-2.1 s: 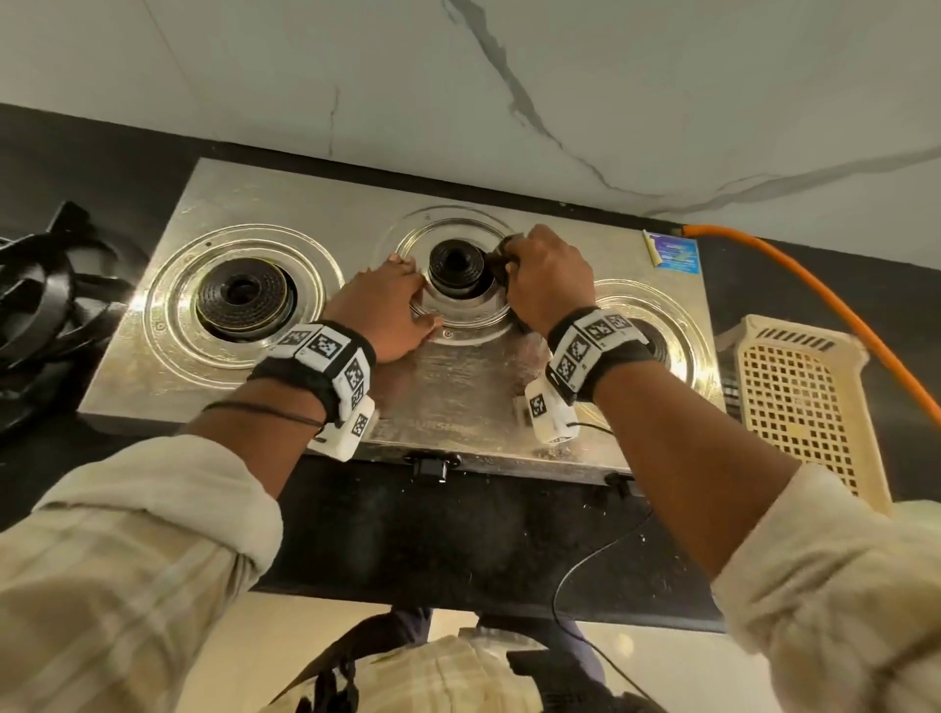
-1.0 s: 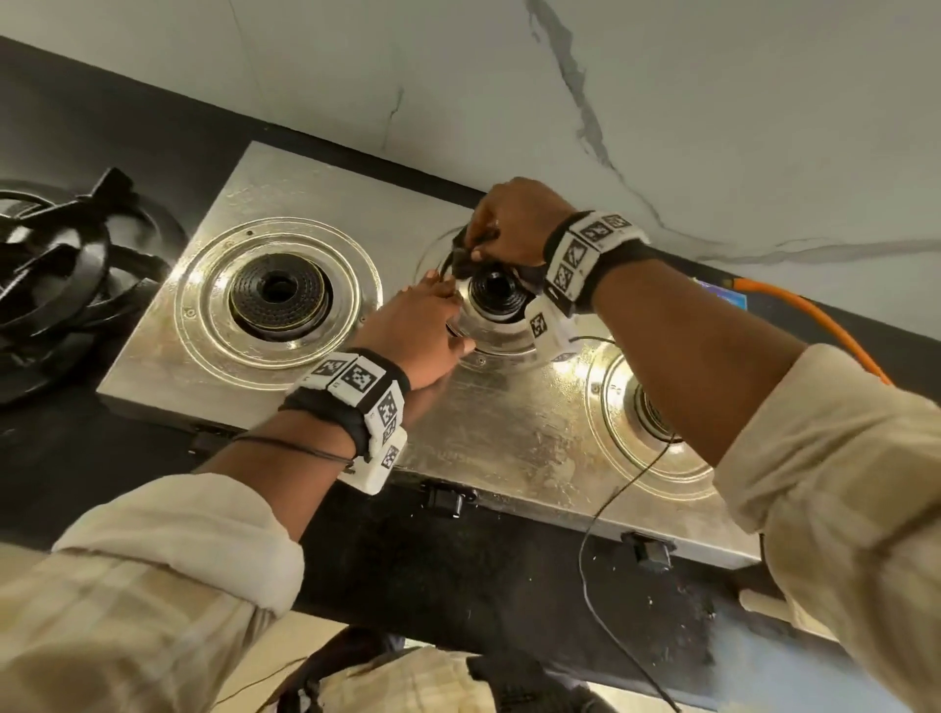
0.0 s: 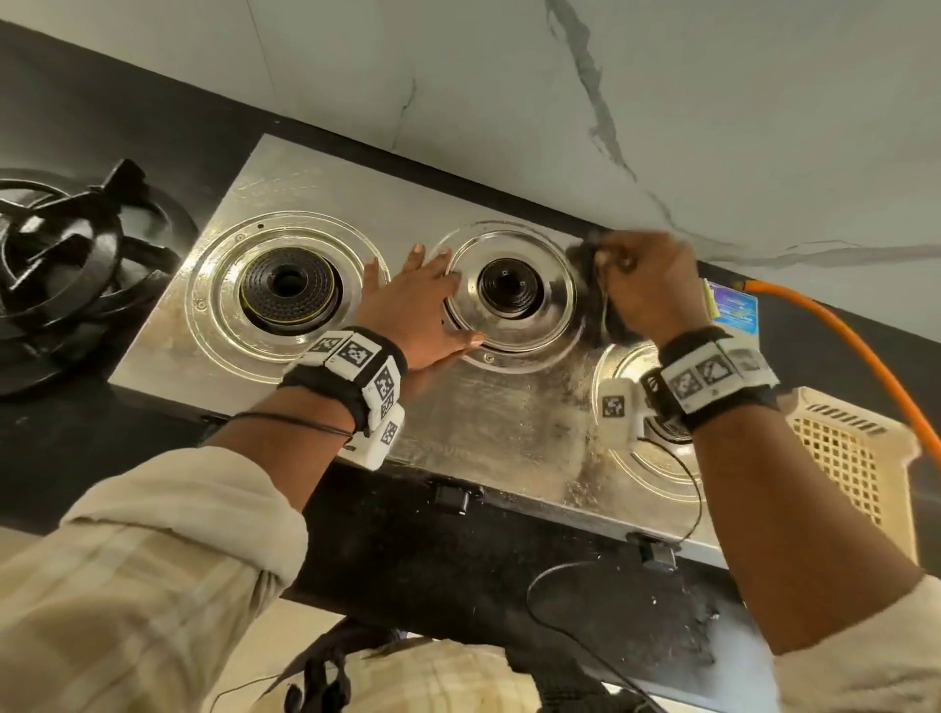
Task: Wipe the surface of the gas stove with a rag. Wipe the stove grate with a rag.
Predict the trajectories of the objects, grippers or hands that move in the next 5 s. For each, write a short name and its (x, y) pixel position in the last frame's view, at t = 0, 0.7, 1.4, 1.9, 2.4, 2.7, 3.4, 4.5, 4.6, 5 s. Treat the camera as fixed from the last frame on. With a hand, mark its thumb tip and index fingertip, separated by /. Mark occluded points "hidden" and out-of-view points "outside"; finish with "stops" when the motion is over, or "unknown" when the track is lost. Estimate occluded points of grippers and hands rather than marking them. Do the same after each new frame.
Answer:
dark rag: (588, 268) (451, 327) (522, 394) (541, 405) (395, 392) (181, 334) outside (41, 286) (45, 313) (110, 501)
large black stove grate: (66, 265) (66, 265) (66, 265) (66, 265) (66, 265) (66, 265) (79, 276) outside outside (49, 540)
left hand: (481, 334)/(462, 270) (462, 346)/(458, 272) (457, 354)/(454, 289) (446, 434)/(428, 360) (219, 436)/(185, 363) outside outside outside outside outside
right hand: (604, 253)/(587, 246) (463, 317)/(463, 333) (520, 413)/(527, 372) (549, 411)/(543, 385) (394, 378)/(389, 350) (178, 318)/(174, 287) outside (41, 272)/(47, 240) (49, 299)/(43, 263) (114, 484)/(103, 453)

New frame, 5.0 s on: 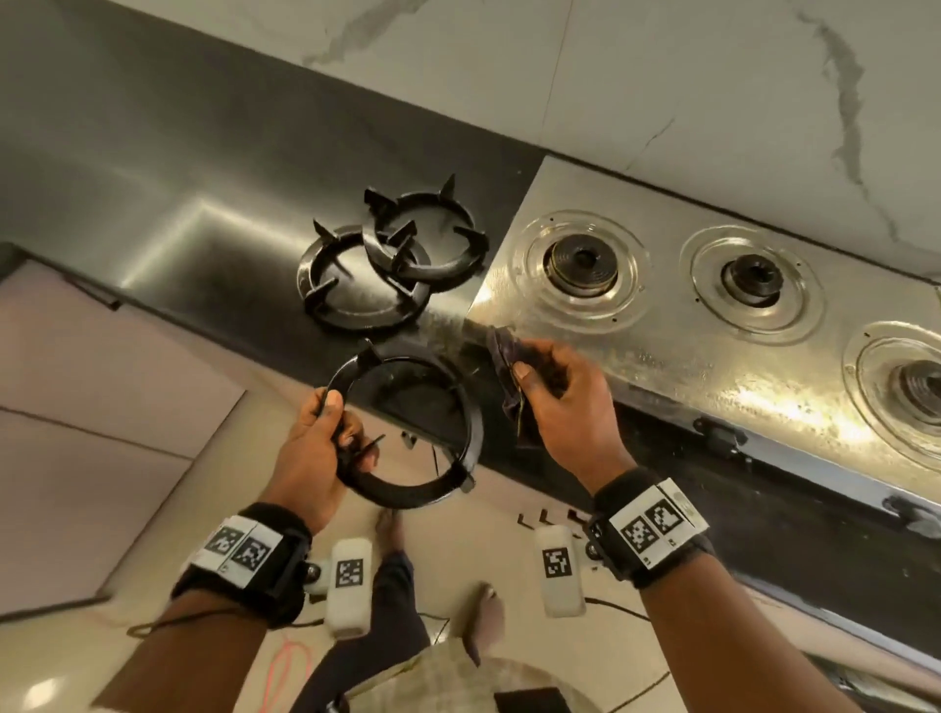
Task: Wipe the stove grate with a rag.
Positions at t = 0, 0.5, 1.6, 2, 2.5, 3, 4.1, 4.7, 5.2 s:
dark rag: (515, 379) (481, 399) (489, 438) (485, 456) (473, 435) (500, 466) (496, 376) (494, 378) (448, 410)
large black stove grate: (403, 426) (430, 419) (428, 424) (438, 427) (435, 419) (444, 430) (444, 434) (418, 427) (421, 427)
left hand: (339, 394)/(353, 392) (371, 387)/(383, 418) (371, 404)/(382, 428) (380, 406)/(391, 431) (379, 398)/(392, 421) (385, 406)/(399, 432) (386, 405)/(398, 425) (361, 399)/(372, 420) (367, 399)/(378, 423)
right hand: (520, 367)/(515, 345) (499, 409)/(486, 389) (502, 452)/(483, 428) (497, 454)/(483, 422) (479, 458)/(487, 429) (515, 486)/(507, 462) (509, 385)/(508, 369) (509, 378)/(503, 365) (458, 409)/(462, 409)

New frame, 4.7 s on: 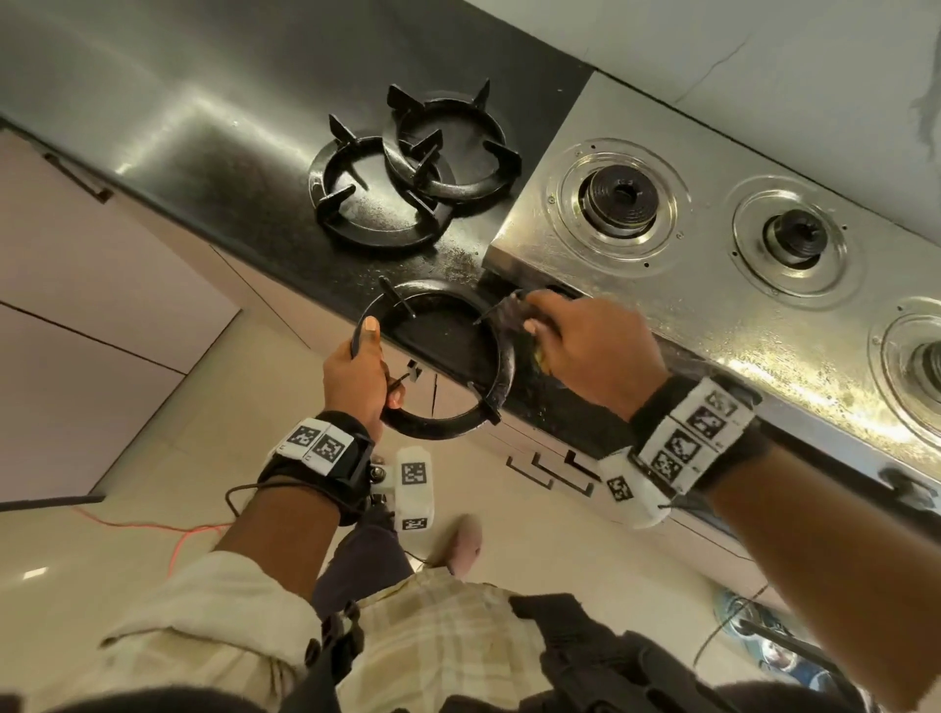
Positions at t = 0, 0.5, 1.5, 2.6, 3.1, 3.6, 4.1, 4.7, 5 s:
dark rag: (518, 315) (465, 344) (439, 297) (497, 296) (480, 324) (374, 303) (412, 383) (457, 376) (428, 393)
large black stove grate: (432, 359) (435, 359) (437, 363) (457, 359) (425, 345) (445, 352) (437, 353) (426, 338) (423, 337)
left hand: (374, 323)/(385, 347) (381, 324)/(390, 350) (383, 327)/(396, 351) (398, 322)/(413, 346) (361, 333)/(380, 359) (311, 334)/(394, 326) (308, 329)/(394, 330) (364, 317)/(385, 344) (353, 322)/(379, 353)
right hand: (534, 316)/(527, 302) (477, 344)/(479, 345) (440, 288)/(433, 283) (506, 294)/(503, 292) (486, 312)/(477, 299) (372, 325)/(375, 320) (381, 373)/(370, 374) (464, 367)/(457, 344) (424, 426)/(425, 399)

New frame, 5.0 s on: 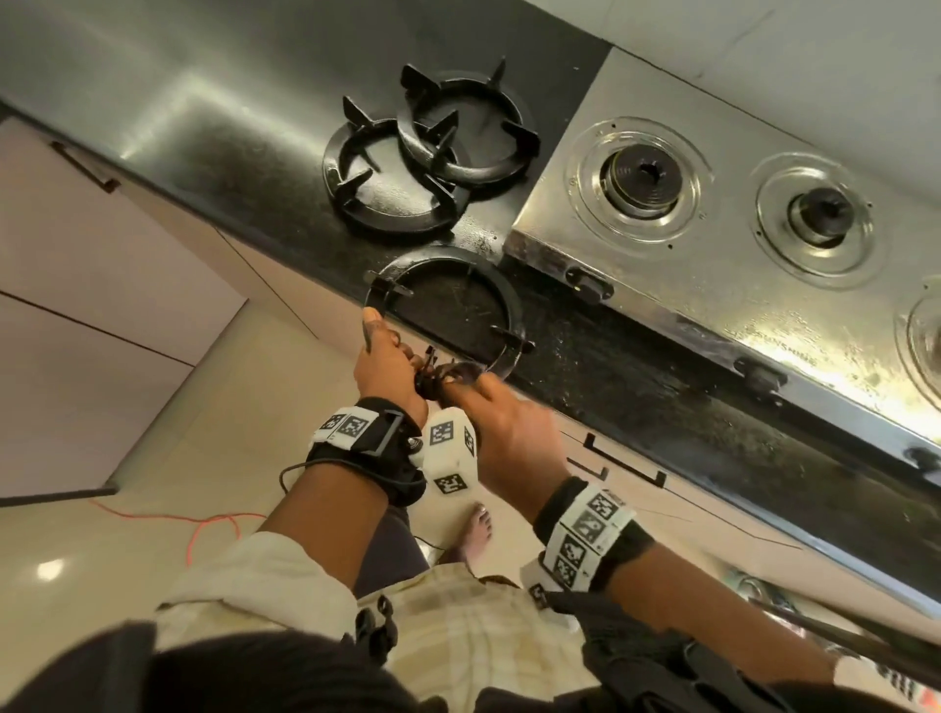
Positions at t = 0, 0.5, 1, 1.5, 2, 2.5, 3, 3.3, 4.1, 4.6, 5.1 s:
dark rag: (453, 379) (530, 389) (477, 377) (477, 366) (519, 339) (445, 355) (501, 378) (495, 253) (414, 259) (455, 210) (471, 252)
large black stove grate: (445, 323) (442, 320) (459, 319) (469, 315) (467, 313) (472, 307) (466, 318) (478, 315) (462, 313) (463, 306) (454, 307)
left hand: (375, 309)/(402, 340) (374, 308)/(402, 333) (393, 307)/(417, 333) (418, 328)/(437, 334) (420, 320)/(435, 324) (417, 323)/(449, 328) (411, 325)/(429, 335) (423, 323)/(439, 333) (413, 304)/(429, 309) (409, 302)/(425, 314) (398, 295)/(416, 310)
right hand: (451, 413)/(450, 386) (538, 373)/(536, 355) (487, 391)/(481, 366) (494, 343)/(477, 340) (525, 323)/(513, 298) (448, 381)/(433, 363) (488, 360)/(480, 352) (493, 235)/(482, 230) (419, 271)/(439, 267) (451, 204)/(446, 176) (468, 257)/(474, 238)

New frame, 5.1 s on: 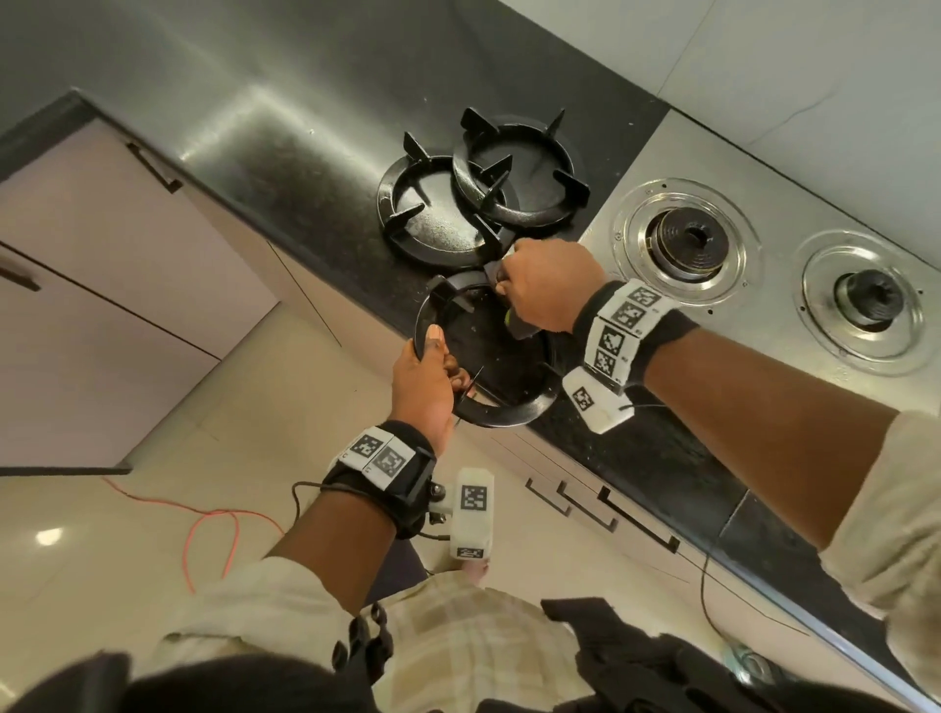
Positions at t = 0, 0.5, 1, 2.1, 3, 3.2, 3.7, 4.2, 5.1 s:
dark rag: (510, 294) (442, 301) (452, 359) (498, 415) (720, 441) (750, 434) outside outside outside
large black stove grate: (488, 347) (492, 348) (493, 338) (493, 355) (599, 309) (701, 321) (929, 398) outside outside
left hand: (434, 329)/(450, 345) (389, 306)/(468, 307) (413, 313)/(464, 315) (428, 334)/(453, 352) (511, 255)/(551, 296) (630, 244)/(659, 292) (893, 312)/(881, 352) outside outside
right hand: (507, 298)/(514, 280) (455, 303)/(445, 297) (464, 358)/(444, 349) (513, 439)/(506, 407) (753, 424)/(763, 387) (782, 406)/(765, 378) outside outside outside

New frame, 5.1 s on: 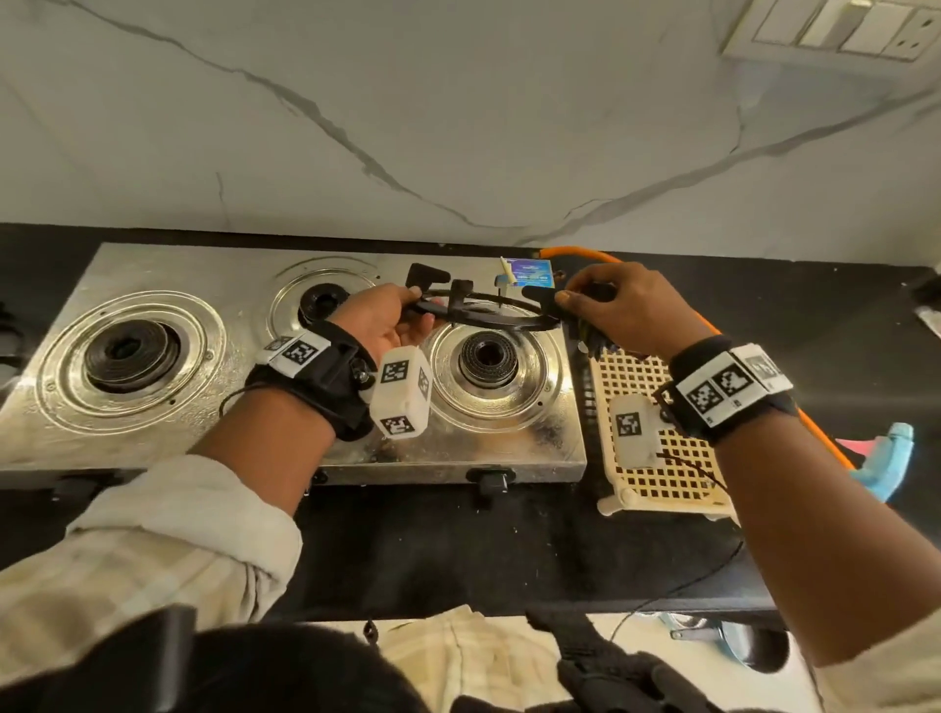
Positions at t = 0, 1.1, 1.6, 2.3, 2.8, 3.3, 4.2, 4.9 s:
dark rag: (591, 316) (527, 363) (545, 377) (554, 392) (524, 350) (269, 375) outside outside
large black stove grate: (485, 306) (466, 353) (484, 365) (489, 365) (479, 366) (479, 366) hidden hidden
left hand: (421, 297)/(426, 306) (449, 378)/(458, 385) (462, 402)/(490, 422) (445, 386)/(430, 397) (419, 381)/(409, 387) (166, 384)/(161, 396) outside outside
right hand: (563, 292)/(567, 289) (502, 353)/(512, 359) (533, 365)/(540, 372) (535, 383)/(545, 388) (495, 350)/(495, 339) (236, 371)/(232, 352) outside outside

